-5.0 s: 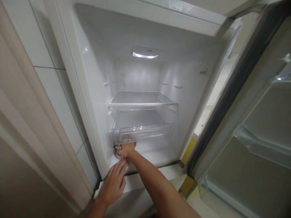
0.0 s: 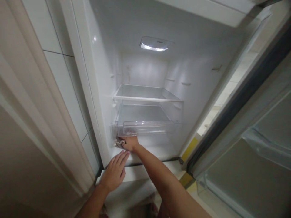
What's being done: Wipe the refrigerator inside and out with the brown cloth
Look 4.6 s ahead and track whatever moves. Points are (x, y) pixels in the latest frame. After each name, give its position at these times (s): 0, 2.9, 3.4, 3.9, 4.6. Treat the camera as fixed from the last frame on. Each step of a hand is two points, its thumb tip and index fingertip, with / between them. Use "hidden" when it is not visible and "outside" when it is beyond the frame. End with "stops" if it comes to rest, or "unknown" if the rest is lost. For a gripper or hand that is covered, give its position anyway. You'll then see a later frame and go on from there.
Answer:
brown patterned cloth: (121, 142) hidden hidden hidden (140, 143)

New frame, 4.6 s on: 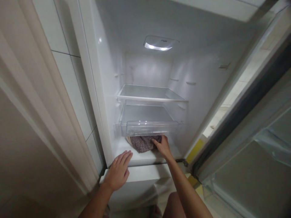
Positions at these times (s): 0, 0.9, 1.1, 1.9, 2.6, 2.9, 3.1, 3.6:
brown patterned cloth: (143, 143) (155, 163) (154, 181) (145, 186) (150, 205) (147, 193) (147, 194) (156, 195)
left hand: (124, 168)/(133, 153) (136, 155)/(137, 152) (137, 166)/(134, 167) unknown
right hand: (154, 140)/(157, 135) (173, 160)/(172, 159) (176, 167)/(181, 170) (157, 164)/(160, 164) (150, 206)/(151, 180) (152, 189)/(148, 182) (154, 187)/(149, 183) (166, 179)/(160, 169)

